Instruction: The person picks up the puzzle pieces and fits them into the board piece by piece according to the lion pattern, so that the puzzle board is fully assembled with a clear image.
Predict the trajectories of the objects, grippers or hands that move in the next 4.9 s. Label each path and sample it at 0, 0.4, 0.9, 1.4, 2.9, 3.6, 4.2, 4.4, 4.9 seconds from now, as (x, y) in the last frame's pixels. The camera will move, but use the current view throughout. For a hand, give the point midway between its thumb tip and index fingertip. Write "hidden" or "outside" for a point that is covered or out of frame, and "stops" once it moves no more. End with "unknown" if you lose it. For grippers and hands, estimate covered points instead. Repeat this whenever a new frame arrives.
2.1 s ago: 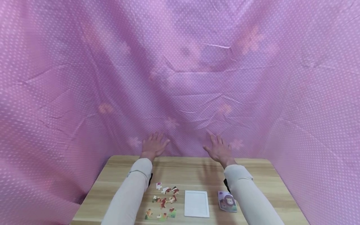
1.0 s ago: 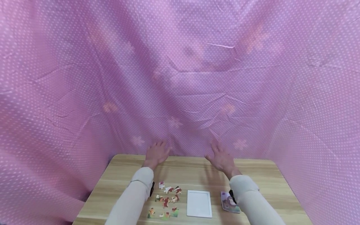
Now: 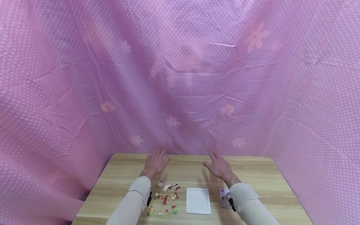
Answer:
left hand: (166, 151) (167, 154) (166, 160) (167, 171) (161, 179) (161, 185) (161, 187) stops
right hand: (203, 155) (202, 157) (202, 164) (205, 173) (203, 184) (206, 189) (207, 192) (208, 194) (208, 197)

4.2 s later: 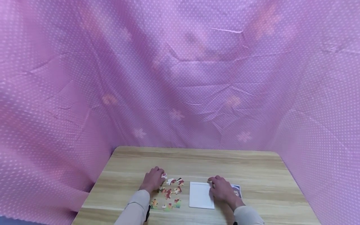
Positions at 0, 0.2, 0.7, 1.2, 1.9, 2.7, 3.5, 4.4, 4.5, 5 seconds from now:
white puzzle piece with pink motif: (164, 176) (164, 177) (163, 176) (161, 175) (168, 175) (181, 176) (190, 181) (193, 184) (193, 185) (195, 187)
left hand: (162, 175) (162, 177) (161, 177) (160, 174) (167, 174) (180, 176) (189, 180) (191, 184) (190, 184) (194, 189)
right hand: (207, 184) (207, 186) (207, 188) (208, 187) (208, 188) (207, 186) (208, 186) (209, 187) (209, 187) (211, 190)

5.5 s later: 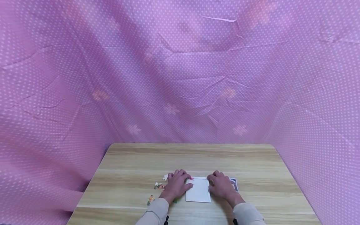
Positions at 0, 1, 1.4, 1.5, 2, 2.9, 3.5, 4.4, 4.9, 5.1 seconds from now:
left hand: (190, 181) (190, 180) (190, 180) (190, 180) (190, 178) (176, 177) (169, 175) (167, 175) (169, 180) (168, 181)

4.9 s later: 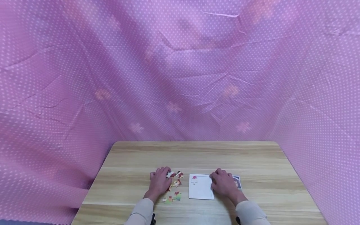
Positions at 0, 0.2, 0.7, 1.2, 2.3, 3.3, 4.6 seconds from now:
white puzzle piece with red-brown mane patch: (170, 174) (170, 176) (171, 174) (174, 172) (193, 172) (201, 178) (203, 181)
left hand: (169, 174) (168, 175) (169, 174) (173, 171) (190, 170) (198, 175) (200, 179)

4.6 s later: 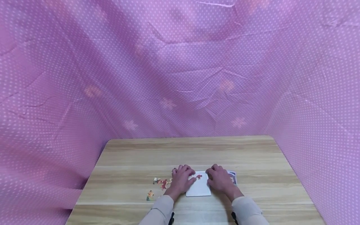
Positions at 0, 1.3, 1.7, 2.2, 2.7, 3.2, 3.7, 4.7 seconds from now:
puzzle piece with dark stripe and red patch: (176, 172) (176, 172) (176, 172) (176, 172) (176, 172) (179, 178) (177, 175) (186, 171)
left hand: (193, 175) (192, 174) (184, 170) (179, 170) (175, 174) (177, 177) (176, 174) (185, 169)

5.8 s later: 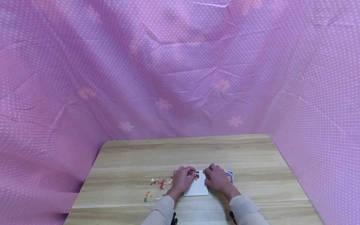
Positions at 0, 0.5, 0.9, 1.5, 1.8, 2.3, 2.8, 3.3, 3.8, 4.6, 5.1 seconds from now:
puzzle piece with dark stripe and red patch: (196, 174) (201, 176) stops
left hand: (194, 172) (199, 174) (200, 175) (199, 176) (199, 176) (196, 174) (191, 174) (183, 175) (175, 180) (162, 183) (155, 188)

